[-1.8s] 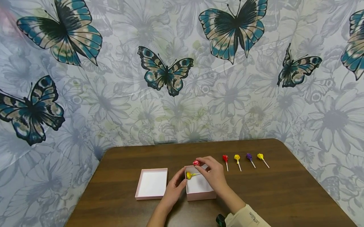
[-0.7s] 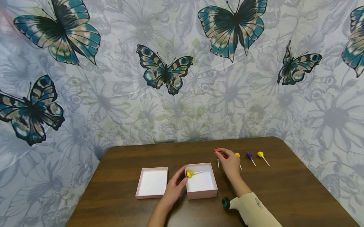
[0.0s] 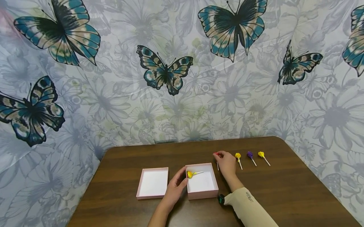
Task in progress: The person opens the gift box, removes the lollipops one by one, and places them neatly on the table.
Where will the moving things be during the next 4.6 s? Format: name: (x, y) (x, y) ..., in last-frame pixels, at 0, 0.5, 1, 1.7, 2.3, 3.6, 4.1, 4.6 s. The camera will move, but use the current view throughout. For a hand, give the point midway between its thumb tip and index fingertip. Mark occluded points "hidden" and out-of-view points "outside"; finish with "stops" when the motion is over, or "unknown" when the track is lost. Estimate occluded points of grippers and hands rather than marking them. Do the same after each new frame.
right hand: (215, 155) (215, 157) (214, 158) (215, 158) (218, 157) (194, 170) (190, 174) (190, 174)

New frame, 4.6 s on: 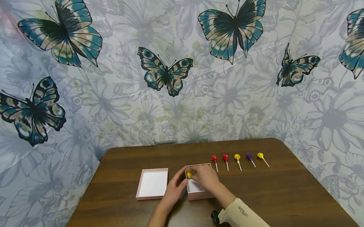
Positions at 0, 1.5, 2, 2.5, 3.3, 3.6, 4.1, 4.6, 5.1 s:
yellow lollipop: (190, 175) (189, 177) (191, 174) (195, 168) (206, 160) (215, 160) (226, 167) (226, 174) (225, 175)
right hand: (189, 175) (189, 178) (189, 175) (194, 170) (206, 162) (214, 161) (226, 168) (226, 176) (225, 176)

